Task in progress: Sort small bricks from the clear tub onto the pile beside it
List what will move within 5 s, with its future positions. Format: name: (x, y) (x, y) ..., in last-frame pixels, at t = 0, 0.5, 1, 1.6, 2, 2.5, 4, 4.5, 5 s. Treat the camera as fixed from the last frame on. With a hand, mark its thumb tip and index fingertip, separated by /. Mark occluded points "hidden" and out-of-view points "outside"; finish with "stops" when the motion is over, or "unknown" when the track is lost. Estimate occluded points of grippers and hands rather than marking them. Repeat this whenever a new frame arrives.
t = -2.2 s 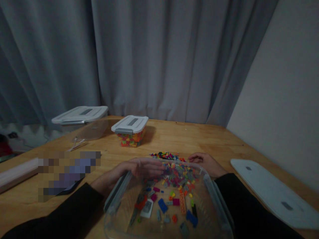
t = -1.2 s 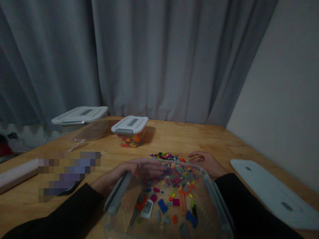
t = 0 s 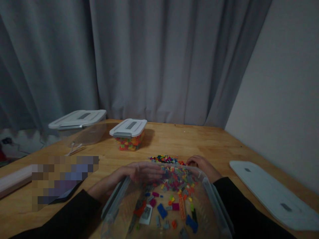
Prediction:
orange sloped brick: hidden hidden hidden hidden (189, 162) (192, 161) (191, 210) stops
right hand: (187, 168)/(187, 166) (187, 167)/(188, 167) (187, 169)/(187, 170) (187, 169)/(185, 167) (188, 163)/(185, 158) (192, 159)/(191, 156) unknown

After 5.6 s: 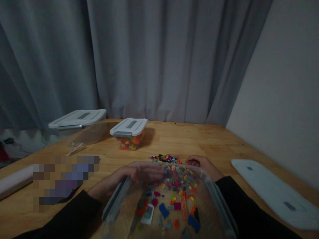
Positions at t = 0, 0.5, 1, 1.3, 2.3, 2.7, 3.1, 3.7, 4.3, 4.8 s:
small red-orange brick: (189, 163) (192, 155) (192, 171) (192, 175) hidden hidden hidden hidden hidden hidden
right hand: (187, 167)/(186, 165) (191, 157)/(191, 155) (191, 167)/(191, 167) (193, 170)/(190, 168) (184, 175)/(183, 166) (185, 171)/(184, 167) (185, 168)/(184, 164) (186, 168)/(183, 161) (188, 163)/(187, 160) (195, 173)/(192, 170)

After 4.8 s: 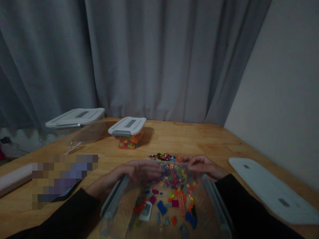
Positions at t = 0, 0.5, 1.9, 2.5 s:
right hand: (192, 171)/(190, 168) (186, 158)/(183, 155) (183, 169)/(181, 161) (185, 167)/(182, 160)

